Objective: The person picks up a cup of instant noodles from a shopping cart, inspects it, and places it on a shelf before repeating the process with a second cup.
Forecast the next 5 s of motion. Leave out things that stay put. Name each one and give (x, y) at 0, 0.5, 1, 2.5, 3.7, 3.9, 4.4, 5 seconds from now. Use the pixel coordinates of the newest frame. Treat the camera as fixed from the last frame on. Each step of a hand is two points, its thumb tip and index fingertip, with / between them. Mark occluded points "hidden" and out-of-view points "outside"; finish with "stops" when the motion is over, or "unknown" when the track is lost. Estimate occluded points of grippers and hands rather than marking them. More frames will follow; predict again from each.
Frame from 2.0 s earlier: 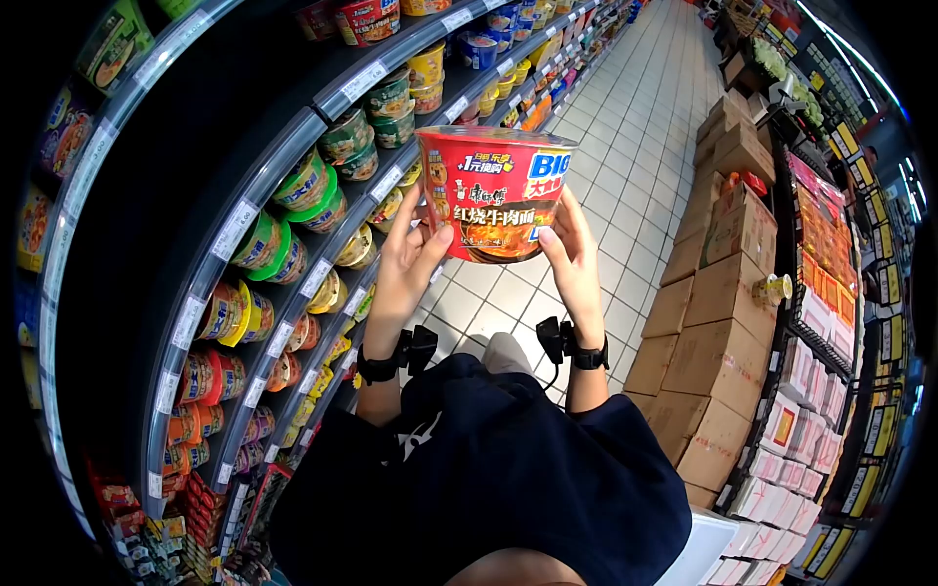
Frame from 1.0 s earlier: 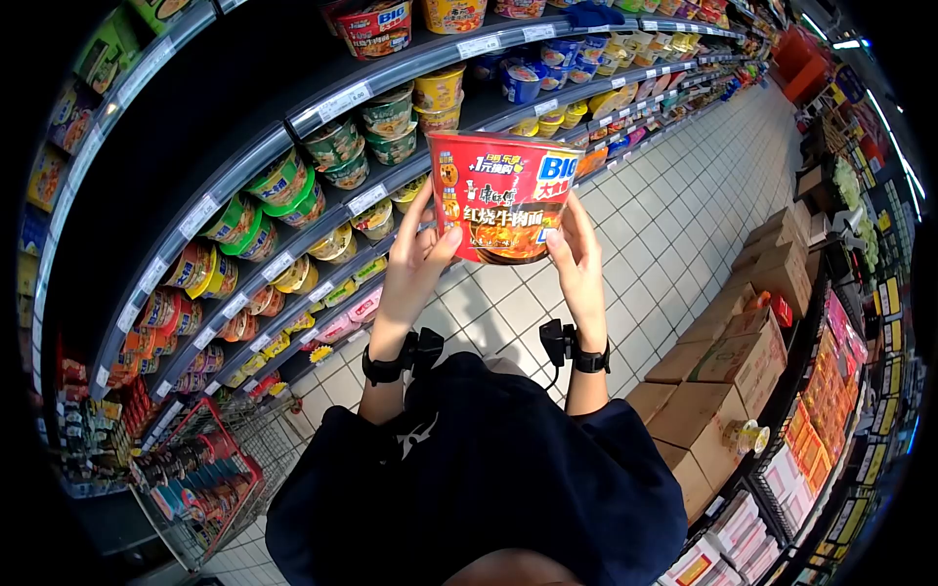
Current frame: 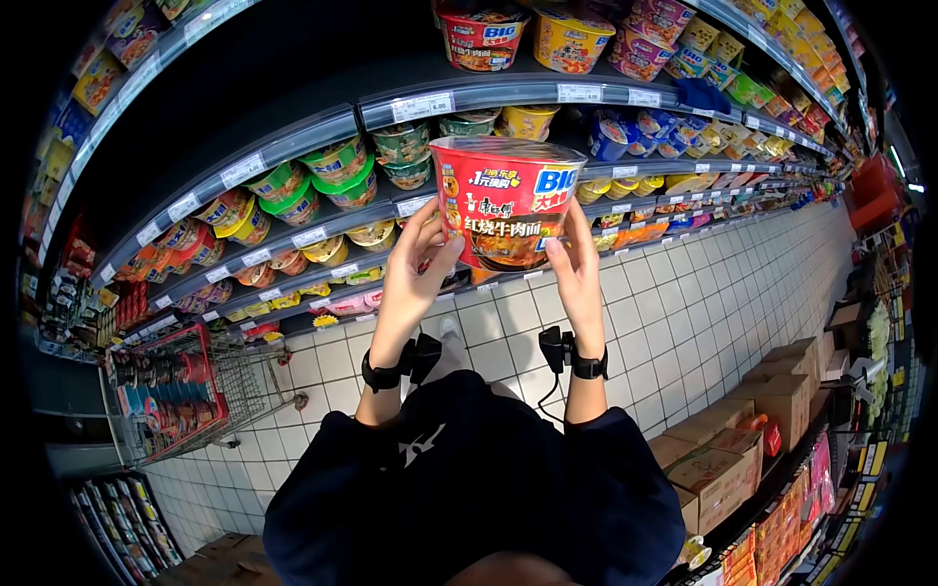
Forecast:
red BIG instant noodle cup: (506, 204) (457, 124) (392, 81) (391, 42) (393, 24) stops
left hand: (459, 237)/(442, 195) (405, 145)/(389, 118) (349, 94)/(335, 77) (377, 23)/(378, 7) (383, 4)/outside (382, 4)/outside (380, 6)/outside (379, 16)/(382, 1)
right hand: (543, 235)/(567, 187) (483, 135)/(507, 92) (413, 74)/(432, 34) (407, 63)/(414, 46) (392, 82)/(404, 59) stops

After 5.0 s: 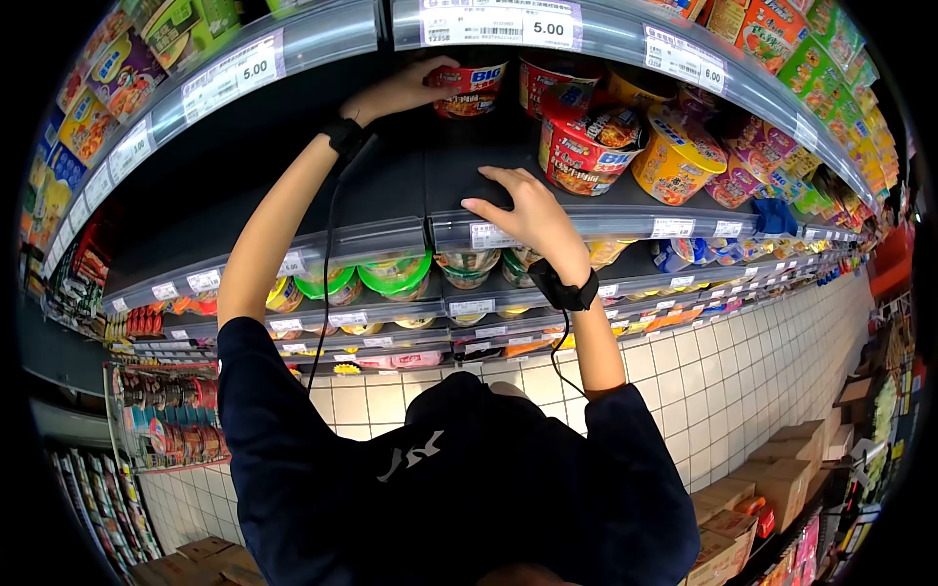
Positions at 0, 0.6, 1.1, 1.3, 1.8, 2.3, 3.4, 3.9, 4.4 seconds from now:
left hand: (460, 89)/(462, 66) (410, 300)/(399, 259) (391, 455)/(384, 436) (396, 485)/(388, 468) (386, 508)/(376, 492) (327, 545)/(318, 534) outside outside/(290, 584) (234, 559)/(236, 559)
right hand: (471, 202)/(491, 167) (460, 218)/(487, 175) (457, 212)/(482, 170) (456, 212)/(482, 169) (456, 207)/(482, 163) (441, 226)/(470, 180) (309, 461)/(308, 453) (287, 476)/(290, 466) (234, 454)/(235, 446)

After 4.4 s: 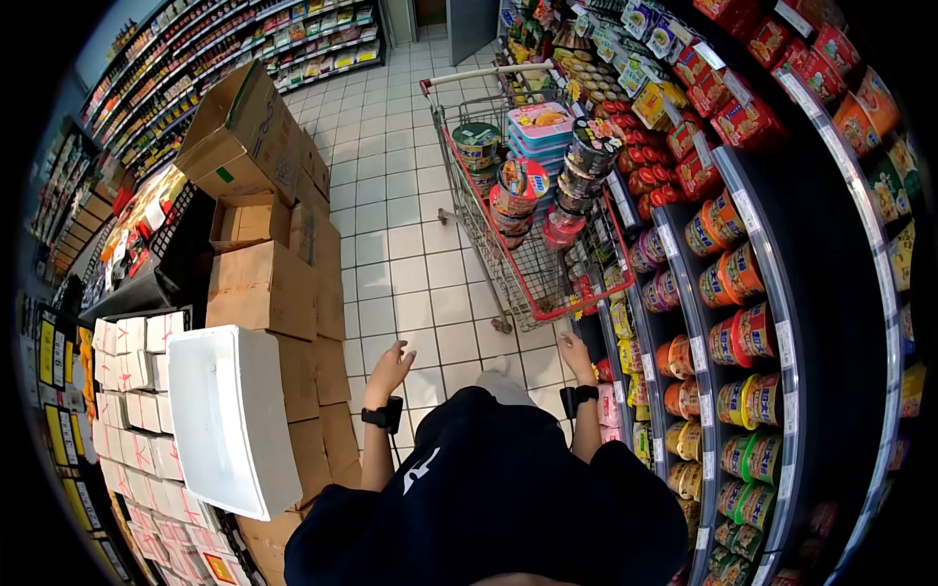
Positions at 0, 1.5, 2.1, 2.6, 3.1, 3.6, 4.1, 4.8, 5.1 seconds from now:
red BIG instant noodle cup: (522, 185) (522, 187) (526, 182) (535, 159) (567, 123) (590, 124) (600, 169) (590, 300) (580, 379)
left hand: (413, 348)/(404, 339) (496, 188)/(502, 165) (508, 188)/(511, 163) (512, 159)/(515, 141) (536, 117)/(545, 99) (556, 99)/(570, 100) (562, 129)/(578, 127) (551, 248)/(584, 242) (523, 341)/(588, 309)
right hand: (559, 334)/(562, 328) (520, 206)/(537, 190) (517, 194)/(538, 185) (525, 171)/(556, 166) (562, 134)/(592, 139) (579, 142)/(626, 140) (567, 198)/(635, 201) (529, 334)/(608, 362) (513, 408)/(586, 449)

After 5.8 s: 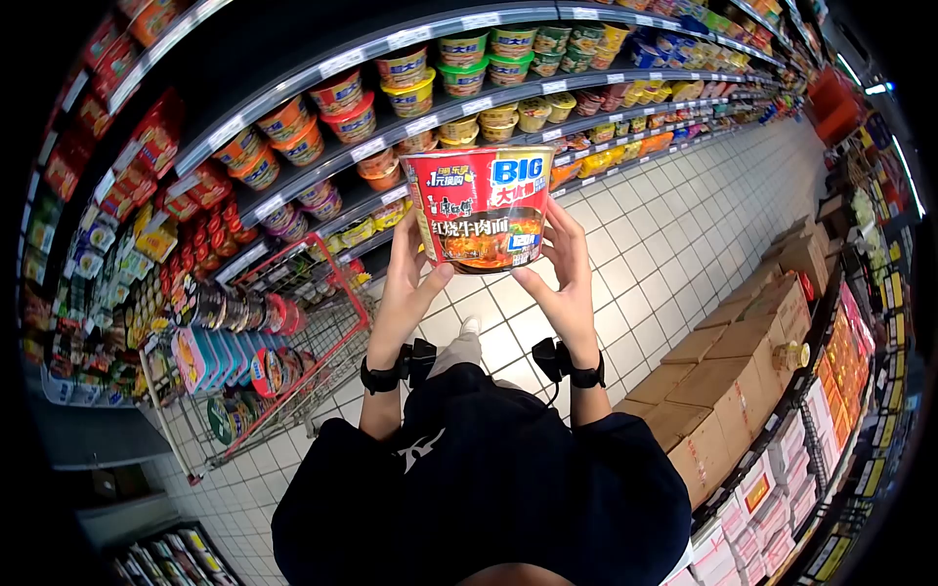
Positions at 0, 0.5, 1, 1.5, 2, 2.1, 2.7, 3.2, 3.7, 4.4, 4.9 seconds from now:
red BIG instant noodle cup: (481, 208) (546, 114) (561, 88) (589, 87) (655, 77) (675, 80) (695, 83) (687, 76) (655, 43) (618, 5) outside
left hand: (455, 262)/(419, 202) (519, 139)/(496, 105) (534, 101)/(519, 75) (564, 95)/(552, 74) (643, 85)/(620, 62) (666, 87)/(643, 63) (694, 92)/(670, 68) (686, 81)/(657, 58) (655, 53)/(632, 31) (630, 12)/outside outside
right hand: (510, 270)/(551, 196) (568, 159)/(603, 121) (575, 125)/(611, 96) (603, 116)/(634, 96) (673, 104)/(690, 89) (692, 106)/(706, 92) (713, 108)/(718, 93) (705, 97)/(709, 84) (676, 60)/(677, 46) (642, 22)/(639, 8) outside

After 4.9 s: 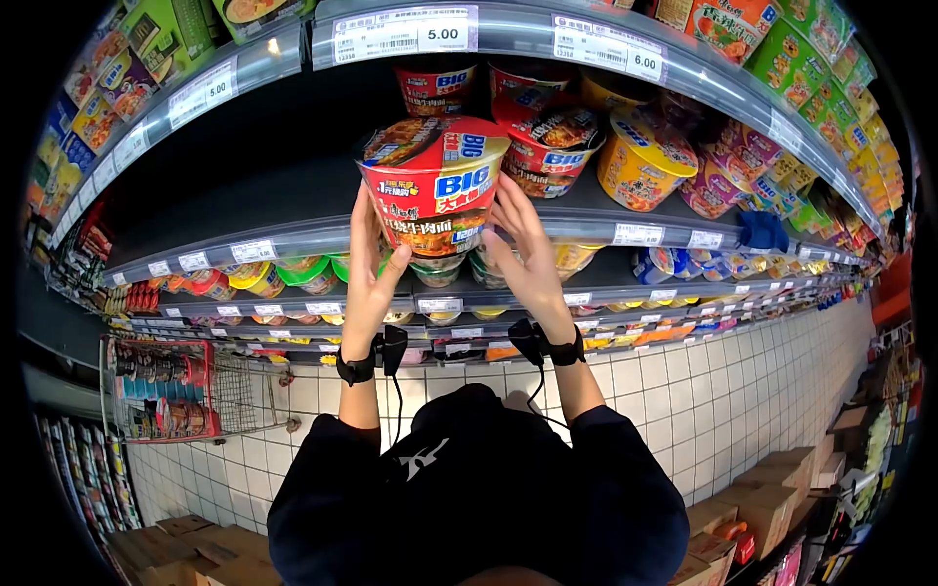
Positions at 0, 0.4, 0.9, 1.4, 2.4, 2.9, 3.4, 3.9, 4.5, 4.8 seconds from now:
red BIG instant noodle cup: (432, 186) (422, 154) (431, 145) stops
left hand: (414, 238)/(369, 179) (398, 197)/(364, 145) (402, 184)/(374, 138) (398, 182)/(372, 140) (377, 220)/(368, 178) (361, 337)/(360, 321) (346, 406)/(344, 412) (346, 469)/(342, 466) (319, 525)/(316, 525) (290, 533)/(290, 534)
right hand: (485, 228)/(506, 170) (468, 190)/(482, 134) (463, 180)/(488, 133) (457, 178)/(484, 135) (453, 219)/(452, 199) (451, 225)/(449, 203) (500, 348)/(504, 335) (514, 407)/(520, 405) (431, 426)/(438, 419) (391, 439)/(400, 423)

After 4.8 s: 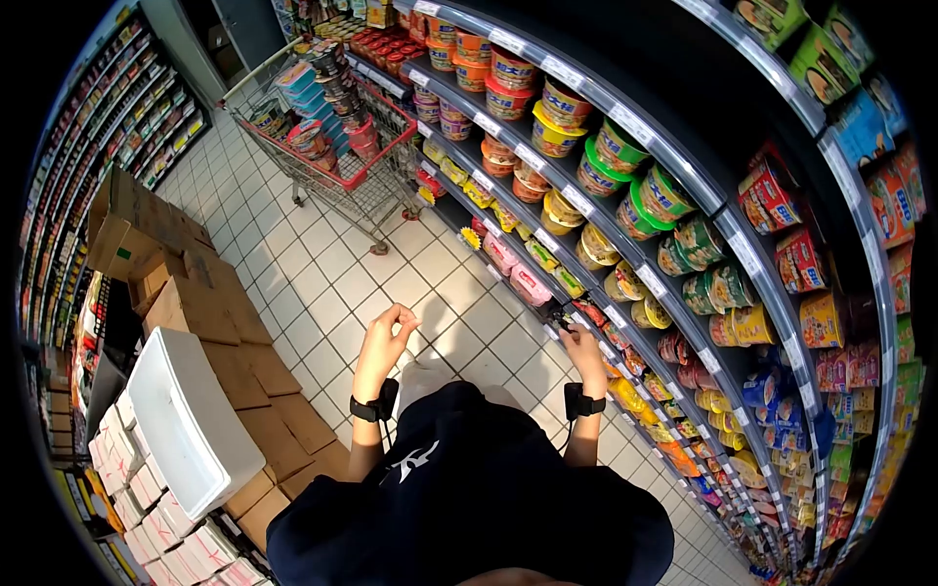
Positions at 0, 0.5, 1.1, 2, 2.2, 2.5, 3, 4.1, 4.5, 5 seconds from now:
red BIG instant noodle cup: (308, 139) (308, 139) (308, 139) (308, 139) (308, 139) (308, 139) (308, 139) (311, 138) (311, 137) (304, 119)
left hand: (417, 317)/(410, 318) (309, 280)/(306, 283) (242, 286)/(242, 290) (230, 201)/(229, 203) (232, 182)/(231, 183) (240, 171)/(239, 171) (250, 147)/(250, 147) (294, 137)/(291, 131) (295, 131)/(297, 130) (282, 113)/(288, 110)
right hand: (561, 329)/(571, 325) (470, 272)/(481, 267) (388, 244)/(400, 237) (338, 159)/(348, 156) (335, 146)/(345, 141) (331, 141)/(343, 138) (336, 145)/(347, 141) (306, 142)/(319, 125) (308, 142)/(322, 120) (297, 125)/(314, 106)

